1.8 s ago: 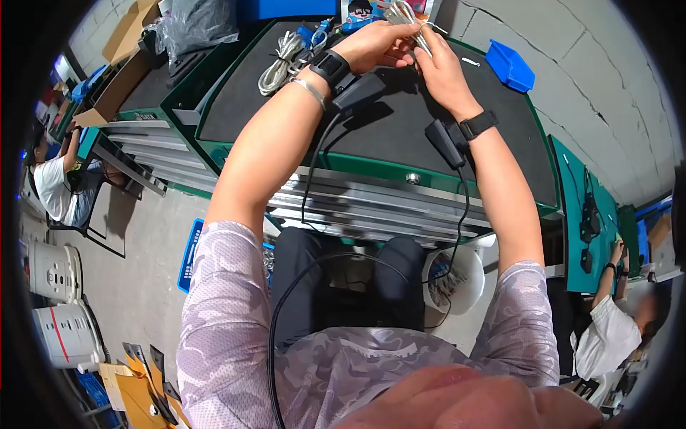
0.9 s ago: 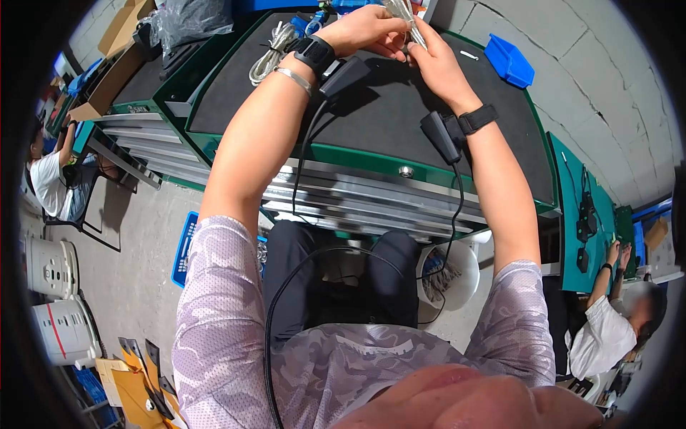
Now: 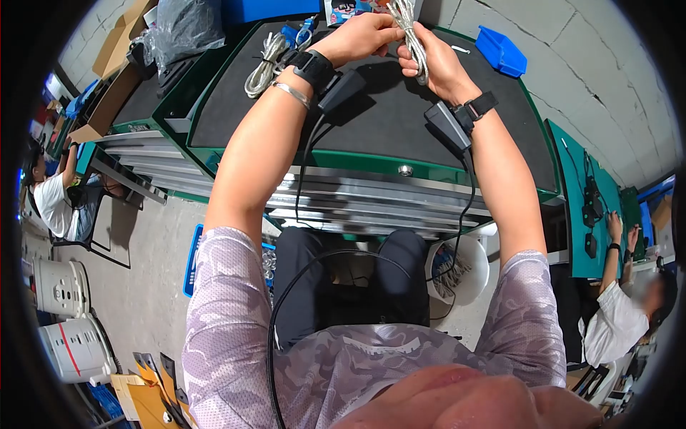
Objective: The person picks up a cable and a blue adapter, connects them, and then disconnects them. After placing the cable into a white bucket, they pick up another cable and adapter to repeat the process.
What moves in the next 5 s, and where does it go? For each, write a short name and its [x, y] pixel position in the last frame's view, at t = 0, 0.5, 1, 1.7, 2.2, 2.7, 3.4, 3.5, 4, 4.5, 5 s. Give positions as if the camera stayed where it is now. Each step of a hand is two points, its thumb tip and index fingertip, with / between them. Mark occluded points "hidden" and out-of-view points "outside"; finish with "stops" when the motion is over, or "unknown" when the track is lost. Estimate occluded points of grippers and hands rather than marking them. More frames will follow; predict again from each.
coiled silver cable with blue adapter and white tie: [411, 35] [409, 32] [422, 25] [417, 24] [416, 22] [421, 20] [410, 25] [410, 26] [397, 14] [393, 8] [426, 27]
left hand: [405, 33]/[399, 41] [403, 27]/[401, 38] [405, 28]/[409, 15] [398, 22]/[392, 24] [402, 10]/[399, 17] [401, 8]/[403, 15] [405, 22]/[401, 37] [405, 23]/[401, 37] [389, 13]/[389, 23] [378, 4]/[372, 15] [423, 31]/[413, 39]
right hand: [414, 26]/[399, 36] [414, 25]/[400, 30] [427, 18]/[411, 23] [422, 20]/[408, 27] [413, 22]/[406, 30] [423, 19]/[410, 25] [410, 26]/[402, 32] [409, 25]/[399, 32] [398, 34]/[398, 12] [400, 48]/outside [434, 6]/[428, 7]

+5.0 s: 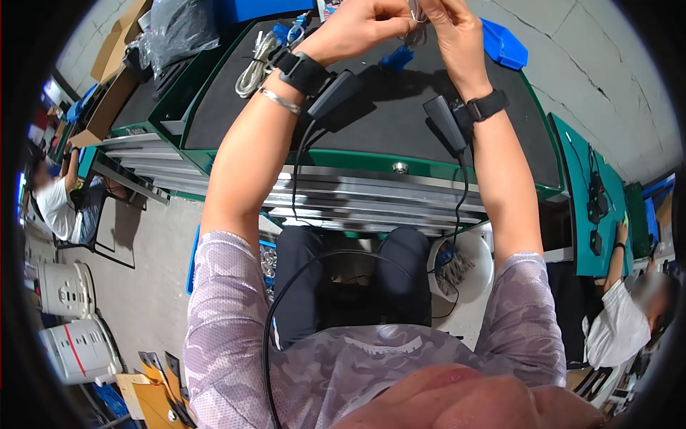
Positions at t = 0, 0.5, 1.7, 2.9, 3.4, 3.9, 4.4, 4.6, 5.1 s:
coiled silver cable with blue adapter and white tie: [416, 17] [404, 6] [409, 4] [403, 4] stops
left hand: [413, 22]/[403, 30] [389, 0]/[391, 13] outside/[397, 14] outside/[391, 14] [387, 1]/[392, 14] [396, 9]/[390, 3] [375, 5]/[387, 24] [381, 4]/[386, 20] outside/[393, 5]
right hand: outside [407, 7]/[394, 4] [400, 15]/outside [405, 8]/outside [403, 7]/outside [405, 10]/[395, 6] [402, 12]/[397, 1] [401, 14]/outside [403, 10]/[395, 3]

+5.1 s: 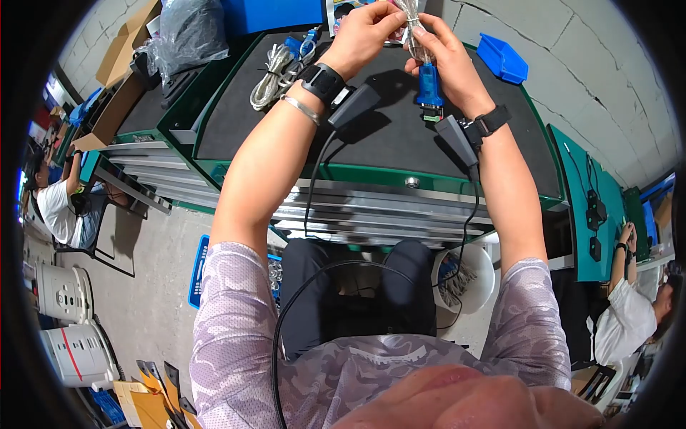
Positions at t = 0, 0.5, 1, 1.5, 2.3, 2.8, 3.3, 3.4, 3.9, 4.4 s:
coiled silver cable with blue adapter and white tie: [413, 24] [415, 33] [409, 44] [397, 25] [413, 37] [415, 42] [411, 40] [413, 41] [417, 36] [411, 47]
left hand: [406, 17]/[407, 25] [407, 23]/[401, 30] [406, 29]/[398, 32] [388, 17]/[388, 26] [403, 30]/[405, 42] [411, 35]/[407, 42] [392, 16]/[407, 28] [392, 13]/[408, 25] [395, 11]/[409, 21] [374, 16]/[391, 38]
right hand: [418, 30]/[409, 22] [416, 33]/[401, 37] [416, 39]/[397, 50] [408, 37]/[416, 6] [416, 32]/[406, 41] [420, 32]/[403, 47] [420, 33]/[397, 43] [422, 31]/[398, 42] [409, 36]/[404, 47] [409, 41]/[404, 56]

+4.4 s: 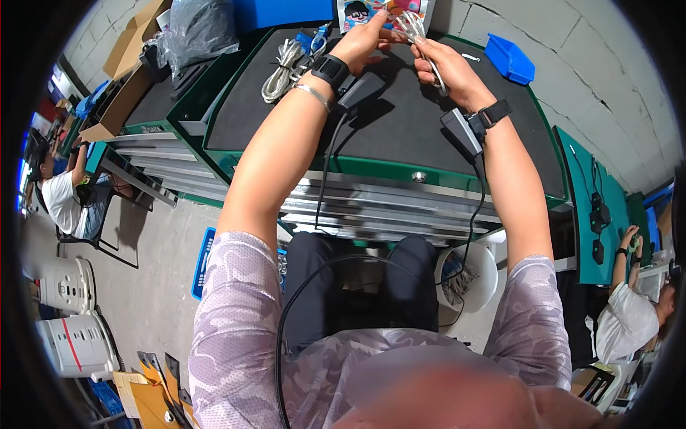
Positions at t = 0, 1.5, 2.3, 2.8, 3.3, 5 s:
coiled silver cable with blue adapter and white tie: [420, 45] [415, 50] [418, 68] [417, 69] [524, 260] hidden
left hand: [384, 14]/[400, 36] [382, 6]/[373, 7] [388, 11]/[387, 8] outside/[381, 11] [416, 17]/[413, 11] [406, 33]/[413, 33]
right hand: [418, 39]/[413, 54] [417, 48]/[405, 58] [410, 65]/[402, 68] [408, 66]/[401, 72] [525, 262]/[511, 262] [532, 252]/[529, 254]

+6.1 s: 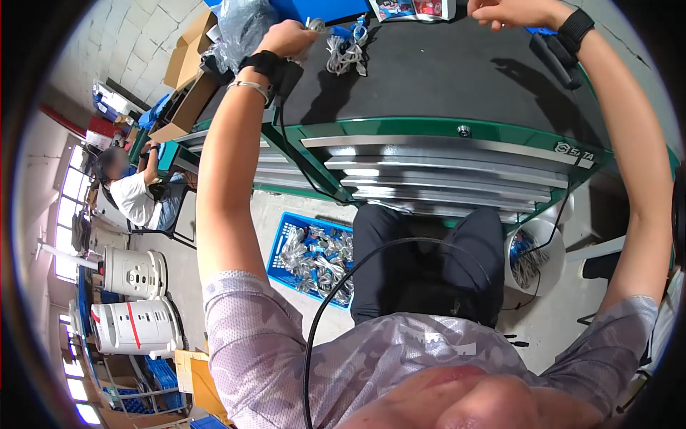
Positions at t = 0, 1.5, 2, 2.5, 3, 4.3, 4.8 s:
coiled silver cable with blue adapter and black tie: [311, 29] [468, 23] [468, 26] [466, 35] [467, 42] [448, 17] [451, 14]
left hand: [315, 35]/[304, 35] [456, 20]/[461, 24] [440, 2]/[446, 6] [451, 8]/[456, 9] [453, 15]/[456, 20] outside/[428, 2] [447, 16]/[451, 16]
right hand: [477, 16]/[480, 20] outside/[456, 4] [470, 2]/[453, 11] [460, 13]/[445, 30] [461, 26]/[448, 42] [449, 12]/[437, 7] [450, 13]/outside

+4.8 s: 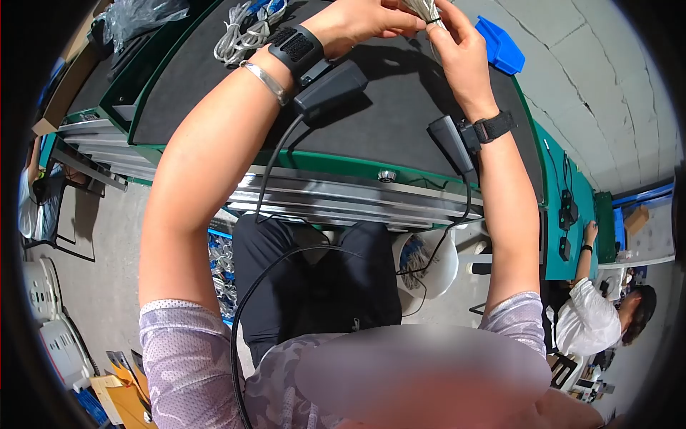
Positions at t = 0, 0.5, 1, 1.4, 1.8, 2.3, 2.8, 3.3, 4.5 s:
coiled silver cable with blue adapter and black tie: [431, 19] [428, 20] [430, 18] [428, 12] [430, 11] [424, 9] [430, 13] [427, 17] [411, 28]
left hand: [422, 20]/[425, 21] [420, 21]/[429, 18] [419, 10]/[420, 19] outside/[411, 23] outside/[418, 23] outside outside outside outside/[405, 14]
right hand: [430, 18]/outside [431, 29]/outside [432, 18]/outside [442, 11]/[423, 4] [447, 12]/[427, 6] [442, 13]/[413, 15] [447, 6]/[421, 20] [435, 15]/[416, 32] [424, 12]/[397, 29]

